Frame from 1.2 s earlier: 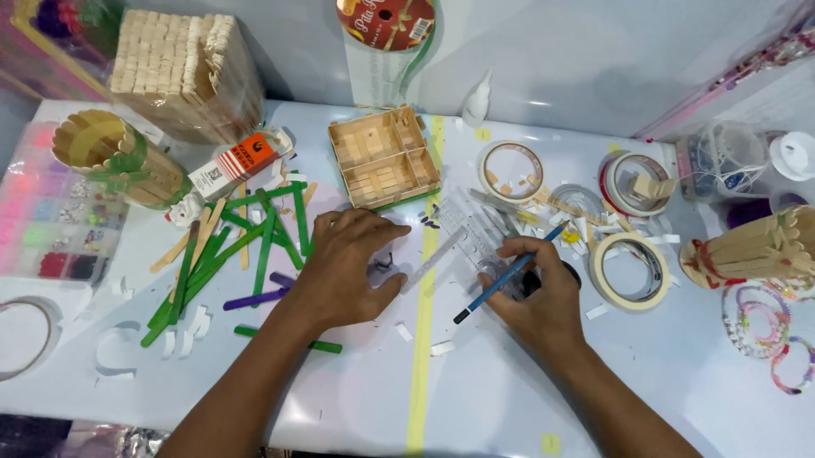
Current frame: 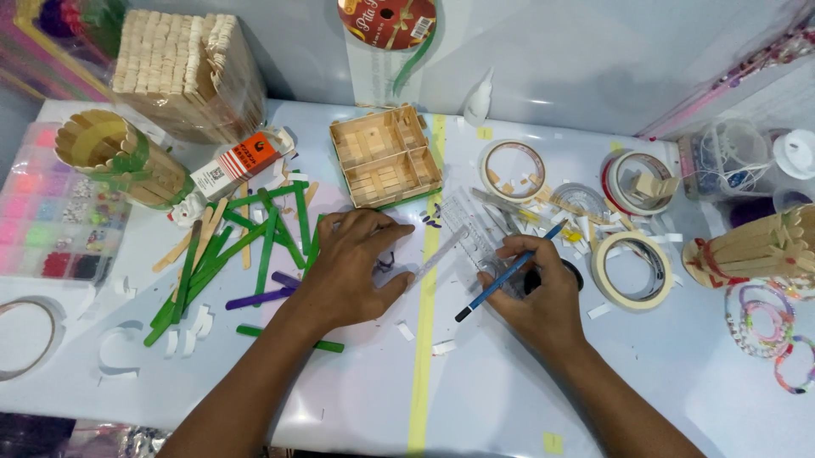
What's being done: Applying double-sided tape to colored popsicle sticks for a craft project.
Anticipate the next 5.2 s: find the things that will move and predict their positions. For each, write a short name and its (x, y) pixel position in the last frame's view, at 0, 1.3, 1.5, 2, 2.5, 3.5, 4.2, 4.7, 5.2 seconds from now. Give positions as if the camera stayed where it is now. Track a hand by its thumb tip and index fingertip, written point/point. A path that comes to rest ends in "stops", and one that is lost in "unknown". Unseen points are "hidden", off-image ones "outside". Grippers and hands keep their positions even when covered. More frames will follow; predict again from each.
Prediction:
blue pencil: (511, 272) (465, 272) (460, 266) (462, 268) (461, 305) (460, 301) (486, 263) (496, 267) (510, 225)
strip of white double-sided tape: (436, 257) (421, 261) (416, 261) (422, 227) (399, 237) (396, 237) (381, 231) (383, 231) (367, 221)
clear plastic ruler: (486, 252) (513, 319) (513, 319) (513, 319) (513, 319) (499, 283) (475, 262) (486, 261) (502, 237)
left hand: (405, 273)/(411, 233) (392, 271)/(394, 265) (389, 266)/(389, 257) (392, 231)/(396, 207) (402, 237)/(407, 231) (394, 238)/(403, 232) (385, 232)/(391, 225) (387, 230)/(391, 224) (369, 226)/(377, 223)
right hand: (482, 279)/(508, 245) (454, 261)/(441, 256) (449, 257)/(440, 256) (435, 259)/(448, 243) (458, 290)/(446, 288) (508, 295)/(520, 267) (470, 275)/(489, 248) (486, 278)/(504, 265) (511, 242)/(510, 239)

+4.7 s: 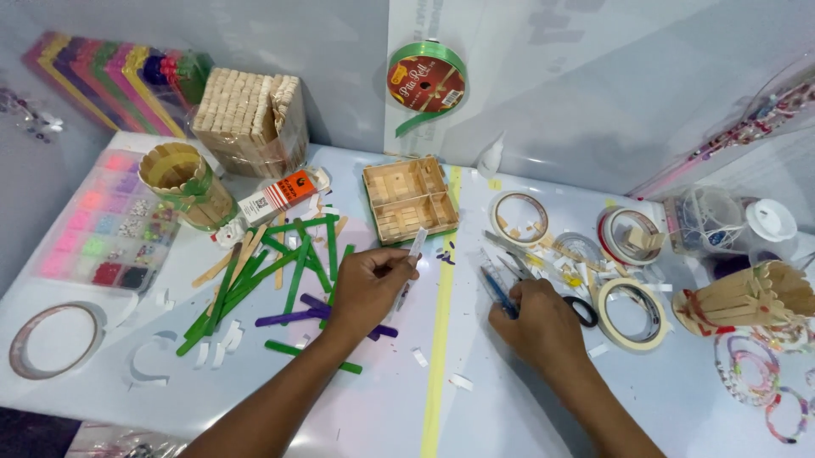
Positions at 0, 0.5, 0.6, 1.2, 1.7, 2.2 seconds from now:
blue pencil: (506, 302) (520, 263) (529, 227) (95, 52) (97, 42) (171, 151)
strip of white double-sided tape: (411, 260) (399, 250) (399, 248) hidden hidden (404, 246)
clear plastic ruler: (497, 295) (512, 273) (511, 239) (54, 56) (86, 87) (118, 122)
left hand: (415, 259)/(417, 254) (400, 254)/(406, 252) (399, 256)/(407, 256) (392, 265)/(375, 279) (374, 260)/(368, 275) (400, 253)/(410, 254)
right hand: (497, 310)/(513, 301) (521, 278)/(519, 276) (520, 242)/(519, 236) (92, 61)/(104, 80) (84, 46)/(73, 54) (201, 71)/(205, 52)

